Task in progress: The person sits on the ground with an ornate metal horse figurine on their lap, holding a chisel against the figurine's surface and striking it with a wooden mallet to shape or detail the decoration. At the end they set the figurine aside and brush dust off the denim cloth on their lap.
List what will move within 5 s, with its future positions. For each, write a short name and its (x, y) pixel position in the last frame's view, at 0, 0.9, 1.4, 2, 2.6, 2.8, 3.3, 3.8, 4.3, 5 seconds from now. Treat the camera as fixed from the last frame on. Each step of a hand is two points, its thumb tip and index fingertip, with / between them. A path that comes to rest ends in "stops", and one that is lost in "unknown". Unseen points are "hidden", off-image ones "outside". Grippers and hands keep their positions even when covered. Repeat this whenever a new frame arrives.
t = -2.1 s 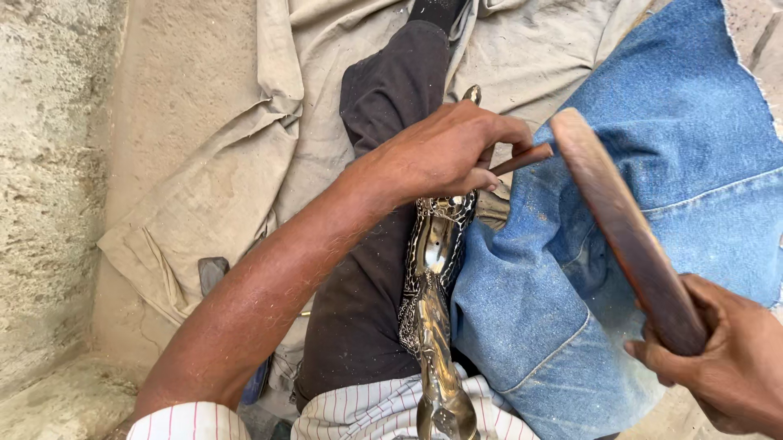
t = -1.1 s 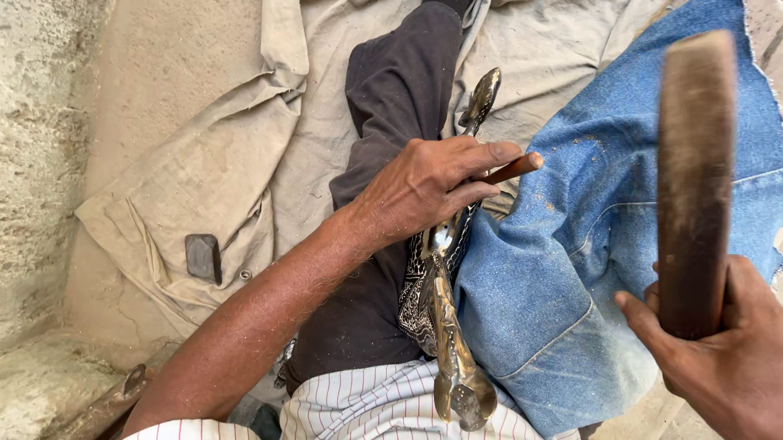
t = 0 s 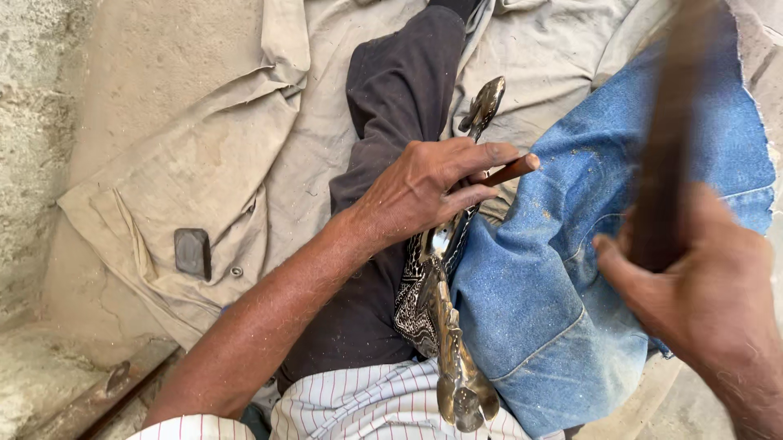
dark flat wooden mallet: (670, 147) (640, 207) (627, 233) (696, 212) (588, 245) (590, 250) (697, 370) (634, 270) (600, 138) (564, 142)
small brown chisel: (505, 172) (498, 169) (492, 176) (498, 172) (503, 195) (513, 195) (510, 199) (448, 118) (426, 151) (445, 153)
left hand: (494, 197)/(514, 151) (491, 195)/(506, 144) (491, 195)/(506, 145) (491, 197)/(507, 150) (491, 208)/(514, 178) (496, 210)/(529, 183) (494, 205)/(533, 185) (463, 148)/(456, 94) (453, 167)/(426, 139) (463, 173)/(441, 128)
right hand: (590, 246)/(632, 223) (652, 300)/(680, 287) (660, 306)/(695, 290) (649, 315)/(682, 308) (580, 338)/(619, 313) (564, 335)/(610, 311) (595, 329)/(627, 319) (588, 337)/(607, 298) (689, 199)/(691, 171) (665, 184)/(646, 132)

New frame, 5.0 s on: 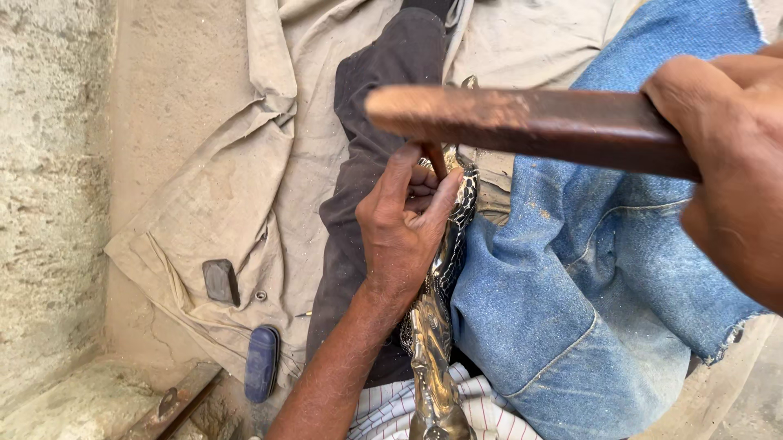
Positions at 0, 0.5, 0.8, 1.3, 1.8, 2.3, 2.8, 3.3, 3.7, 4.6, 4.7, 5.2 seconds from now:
dark flat wooden mallet: (563, 128) (540, 110) (565, 58) (596, 50) (582, 86) (589, 134) (625, 133) (649, 150) (737, 325) (711, 221) (689, 209) (649, 197)
small brown chisel: (436, 159) (436, 153) (438, 151) (448, 152) (454, 151) (461, 154) (463, 153) (473, 158) (496, 149) (503, 177) (504, 168) (502, 168)
left hand: (458, 176)/(427, 135) (459, 176)/(432, 137) (461, 178)/(434, 131) (463, 176)/(437, 123) (465, 176)/(445, 124) (470, 180)/(455, 123) (471, 183)/(462, 125) (475, 189)/(472, 129) (487, 184)/(501, 127) (490, 200)/(519, 156) (491, 198)/(518, 147) (491, 198)/(513, 150)
right hand: (690, 160)/(656, 105) (680, 157)/(652, 113) (667, 150)/(640, 88) (667, 146)/(647, 92) (663, 145)/(658, 98) (694, 173)/(674, 125) (701, 202)/(700, 172) (711, 239)/(721, 237) (688, 253)/(702, 272) (620, 313)/(653, 274) (615, 322)/(648, 289) (599, 314)/(633, 279)

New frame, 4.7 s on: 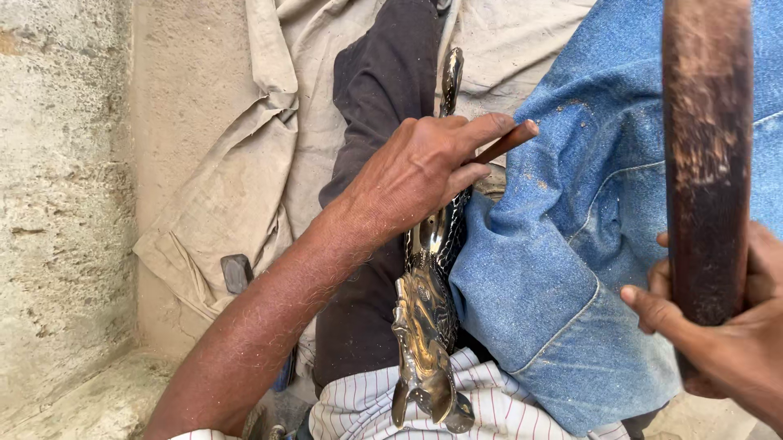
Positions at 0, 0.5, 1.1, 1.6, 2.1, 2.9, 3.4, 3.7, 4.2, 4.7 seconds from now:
dark flat wooden mallet: (707, 177) (662, 167) (710, 144) (682, 119) (721, 141) (696, 135) (732, 144) (708, 149) (748, 146) (712, 92)
small brown chisel: (502, 145) (499, 145) (500, 143) (500, 139) (497, 140) (497, 137) (494, 144) (495, 145) (469, 132) (448, 137)
left hand: (491, 177)/(514, 123) (491, 177)/(509, 126) (492, 174)/(511, 114) (495, 173)/(510, 110) (490, 171)/(504, 111) (491, 169)/(501, 108) (486, 172)/(496, 112) (486, 172)/(499, 116) (476, 162)/(471, 107) (469, 161)/(450, 118)
right hand: (633, 301)/(667, 265) (614, 292)/(650, 254) (617, 241)/(659, 197) (626, 237)/(665, 201) (637, 250)/(668, 215) (680, 281)/(706, 254) (687, 272)/(709, 273) (692, 283)/(720, 272) (684, 270)/(715, 252) (678, 233)/(731, 198)

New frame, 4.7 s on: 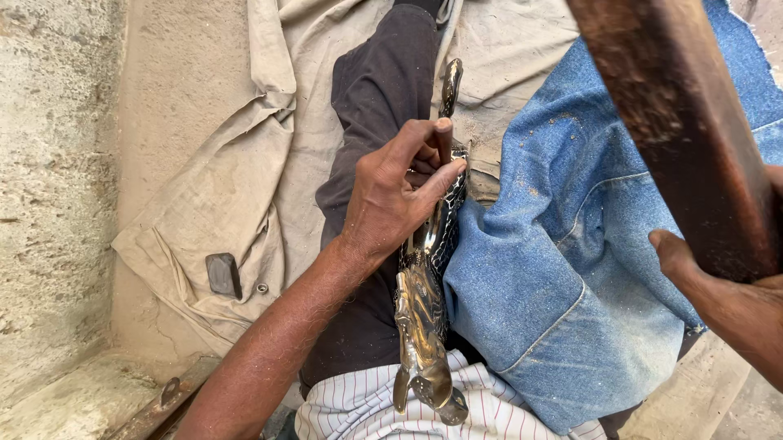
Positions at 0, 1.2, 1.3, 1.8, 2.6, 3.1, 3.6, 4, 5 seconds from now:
dark flat wooden mallet: (685, 116) (753, 195) (759, 215) (623, 214) (722, 275) (720, 241) (703, 267) (770, 256) outside
small brown chisel: (444, 144) (490, 140) (489, 138) (492, 147) (495, 160) (507, 162) (373, 98) (438, 124) (504, 153)
left hand: (463, 168)/(447, 125) (484, 173)/(498, 110) (485, 170)/(499, 105) (487, 171)/(508, 113) (484, 187)/(504, 135) (493, 187)/(513, 148) (394, 123)/(376, 75) (453, 153)/(436, 107) (512, 183)/(509, 110)
right hand: (653, 245)/(701, 214) (655, 247)/(688, 250) (665, 248)/(704, 246) (645, 308)/(678, 278) (640, 296)/(658, 277) (642, 295)/(633, 274) (609, 292)/(647, 255) (677, 257)/(707, 232) outside

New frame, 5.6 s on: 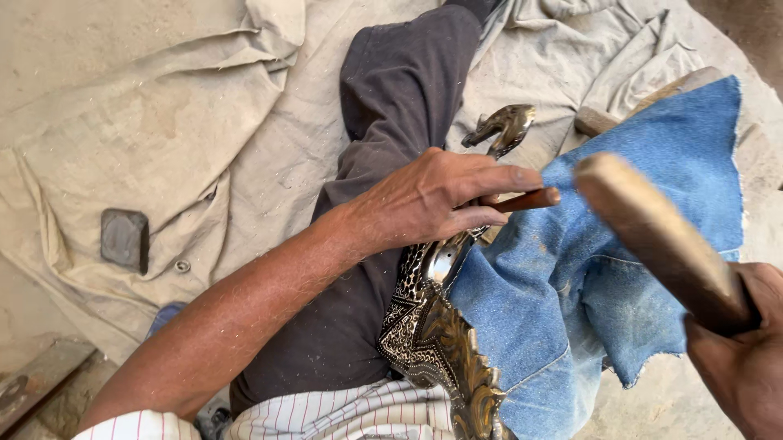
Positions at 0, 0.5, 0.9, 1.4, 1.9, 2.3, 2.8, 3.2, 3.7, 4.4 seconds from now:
dark flat wooden mallet: (667, 244) (752, 276) (644, 262) (641, 276) (717, 369) (626, 288) (713, 371) (722, 365) (646, 304) (713, 337)
small brown chisel: (520, 202) (527, 206) (525, 209) (529, 214) (529, 216) (526, 219) (532, 218) (527, 220) (528, 222) (463, 148)
left hand: (511, 226)/(550, 180) (508, 234)/(554, 187) (504, 233)/(556, 189) (501, 235)/(560, 195) (502, 236)/(567, 196) (493, 238)/(559, 206) (497, 236)/(561, 205) (493, 236)/(556, 211) (491, 235)/(556, 212) (473, 177)/(467, 125)
right hand: (694, 310)/(706, 281) (678, 315)/(695, 316) (665, 318)/(684, 314) (652, 328)/(677, 326) (650, 337)/(671, 339) (637, 337)/(655, 332) (641, 333)/(660, 344) (640, 350)/(665, 345) (636, 352)/(654, 348) (684, 314)/(701, 302)

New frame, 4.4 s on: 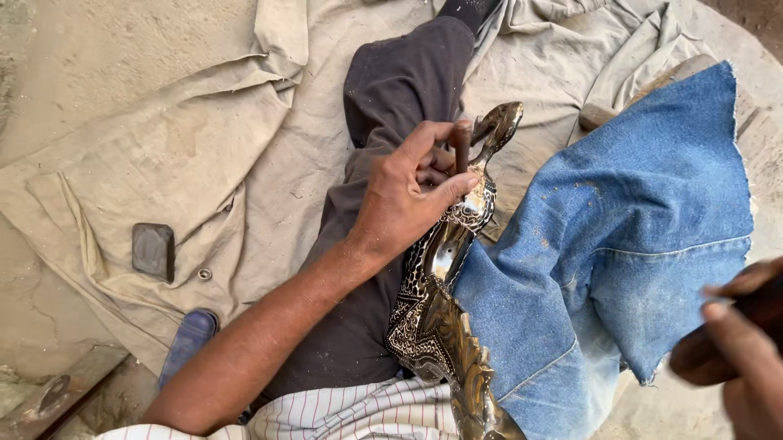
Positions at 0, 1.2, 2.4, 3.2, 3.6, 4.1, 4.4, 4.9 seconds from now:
dark flat wooden mallet: (740, 332) (565, 106) (730, 123) (679, 147) (668, 329) (688, 206) (679, 293) (653, 191)
small brown chisel: (462, 150) (448, 150) (439, 149) (471, 143) (501, 157) (512, 176) (514, 170) (515, 165)
left hand: (474, 178)/(465, 129) (465, 174)/(449, 143) (456, 175)/(441, 132) (488, 173)/(483, 112) (506, 199)/(539, 131) (497, 207)/(533, 150) (503, 200)/(541, 142) (516, 197)/(555, 131)
right hand: (707, 310)/(725, 296) (678, 123)/(656, 79) (647, 195)/(654, 189) (612, 198)/(643, 201) (599, 263)/(639, 277) (614, 291)/(644, 283) (619, 268)/(646, 250) (619, 275)/(645, 252)

